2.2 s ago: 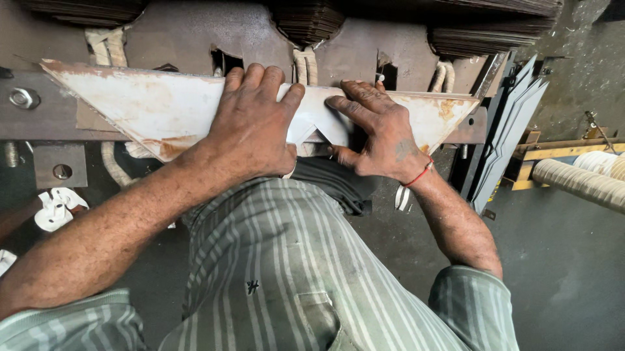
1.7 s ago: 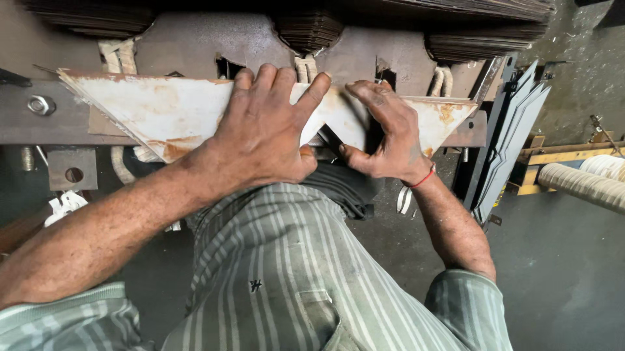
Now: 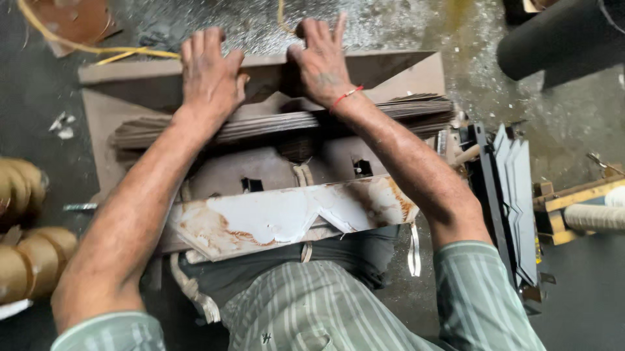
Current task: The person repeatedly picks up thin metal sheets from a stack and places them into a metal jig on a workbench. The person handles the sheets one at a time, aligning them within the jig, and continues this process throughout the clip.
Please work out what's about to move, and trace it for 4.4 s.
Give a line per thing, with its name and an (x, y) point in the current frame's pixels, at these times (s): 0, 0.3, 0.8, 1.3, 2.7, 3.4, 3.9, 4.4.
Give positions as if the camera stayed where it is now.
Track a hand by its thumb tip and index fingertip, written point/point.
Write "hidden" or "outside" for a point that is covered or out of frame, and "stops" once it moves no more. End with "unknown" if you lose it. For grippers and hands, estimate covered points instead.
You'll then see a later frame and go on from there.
notched metal sheet with light rust stains: (269, 80) (308, 75) (299, 198) (287, 208) (307, 173) (235, 155) (185, 126) (187, 127)
left hand: (274, 56)/(269, 19) (281, 101)/(280, 25) (293, 229)/(288, 153) (285, 242)/(278, 169) (138, 208)/(141, 202) (65, 186)/(5, 148) (125, 216)/(69, 154) (124, 218)/(84, 163)
right hand: (268, 49)/(253, 26) (330, 73)/(316, 49) (332, 225)/(317, 161) (323, 228)/(319, 170) (337, 169)/(339, 163) (212, 165)/(196, 156) (176, 143)/(150, 128) (180, 150)/(151, 132)

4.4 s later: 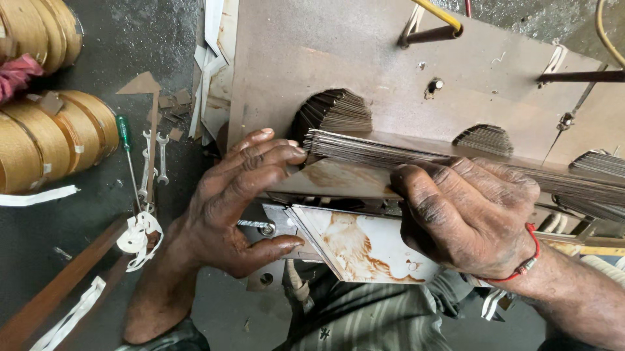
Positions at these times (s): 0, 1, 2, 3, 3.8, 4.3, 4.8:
notched metal sheet with light rust stains: (474, 193) (473, 189) (480, 177) (482, 192) (480, 178) (454, 205) (450, 193)
left hand: (300, 242)/(285, 170) (303, 240)/(258, 219) (305, 226)/(273, 214) (302, 234)/(246, 219) (293, 229)/(248, 218) (293, 227)/(247, 213) (293, 228)/(257, 214)
right hand: (416, 193)/(406, 168) (416, 191)/(407, 168) (389, 166)/(391, 146) (443, 200)/(434, 178) (457, 186)/(447, 145) (413, 211)/(416, 180) (404, 206)/(411, 182)

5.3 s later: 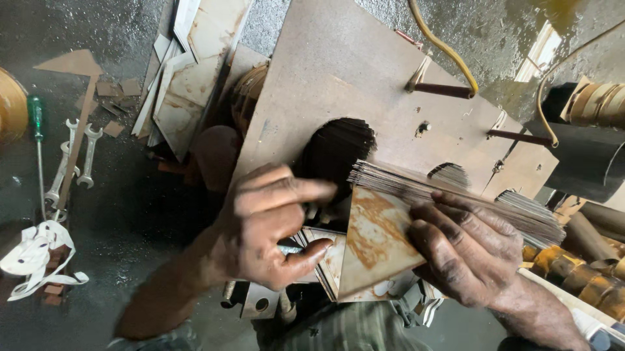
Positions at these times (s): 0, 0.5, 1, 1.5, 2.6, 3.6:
notched metal sheet with light rust stains: (454, 239) (445, 236) (438, 231) (446, 234) (455, 227) (441, 233)
left hand: (326, 245)/(289, 232) (322, 246)/(283, 228) (319, 253)/(287, 234) (312, 247)/(280, 232) (310, 242)/(286, 232) (316, 239)/(276, 226)
right hand: (409, 232)/(417, 220) (430, 242)/(435, 237) (419, 246)/(427, 238) (399, 251)/(406, 239) (428, 241)/(441, 219) (419, 256)/(426, 239)

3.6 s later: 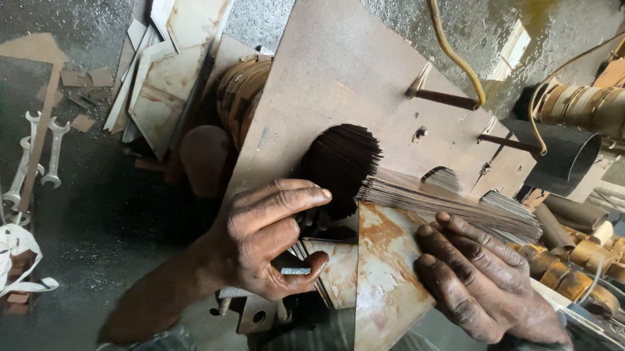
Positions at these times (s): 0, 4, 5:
notched metal sheet with light rust stains: (444, 246) (434, 224) (436, 214)
left hand: (320, 254)/(279, 241) (270, 221)/(293, 200) (374, 212)/(377, 203)
right hand: (422, 268)/(431, 253) (486, 244)/(498, 246) (478, 230)/(476, 226)

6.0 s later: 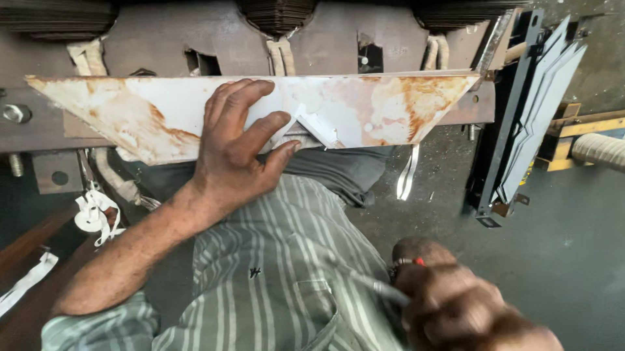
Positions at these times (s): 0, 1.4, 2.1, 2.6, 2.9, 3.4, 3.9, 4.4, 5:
notched metal sheet with heavy rust patches: (278, 105) (278, 105) (278, 105) (278, 105) (278, 105) (278, 105) (278, 105) (276, 91) (283, 109)
silver pen: (376, 286) (343, 133) (438, 34) outside outside outside outside stops
left hand: (290, 146)/(283, 119) (256, 138)/(239, 112) (253, 108)/(238, 82) (249, 124)/(233, 100) (226, 127)/(205, 104) (283, 148)/(279, 84) (274, 135)/(282, 78) (279, 122)/(280, 65) (280, 127)/(281, 61)
right hand: (521, 336)/(523, 319) (356, 159)/(360, 141) (436, 83)/(446, 61) outside unknown

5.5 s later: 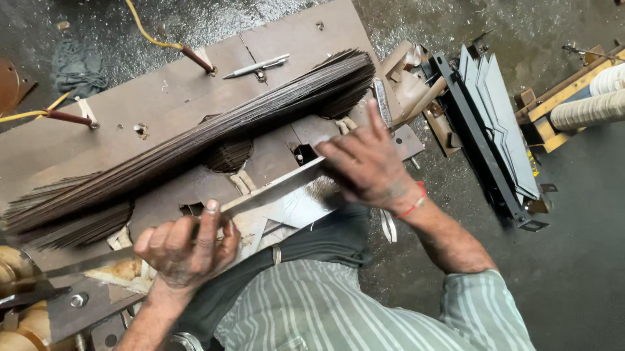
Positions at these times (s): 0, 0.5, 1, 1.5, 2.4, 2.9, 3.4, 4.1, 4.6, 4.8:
notched metal sheet with heavy rust patches: (249, 203) (246, 169) (238, 168) (237, 121) (250, 103) (270, 88) (303, 70) (297, 88) (250, 119) (246, 119)
left hand: (230, 226)/(212, 203) (226, 187)/(210, 166) (281, 152)/(300, 112) (263, 142)/(283, 90) (257, 135)/(273, 95) (289, 116)/(313, 73) (336, 95)/(346, 64) (333, 99)/(355, 61) (194, 180)/(186, 175) (186, 183)/(178, 178)
right hand: (320, 182)/(317, 143) (374, 123)/(375, 118) (370, 99)/(391, 73) (352, 67)/(371, 54) (356, 103)/(369, 98) (355, 107)/(368, 100) (350, 107)/(365, 95) (387, 83)/(395, 77) (405, 47)/(393, 52) (404, 55)/(397, 58)

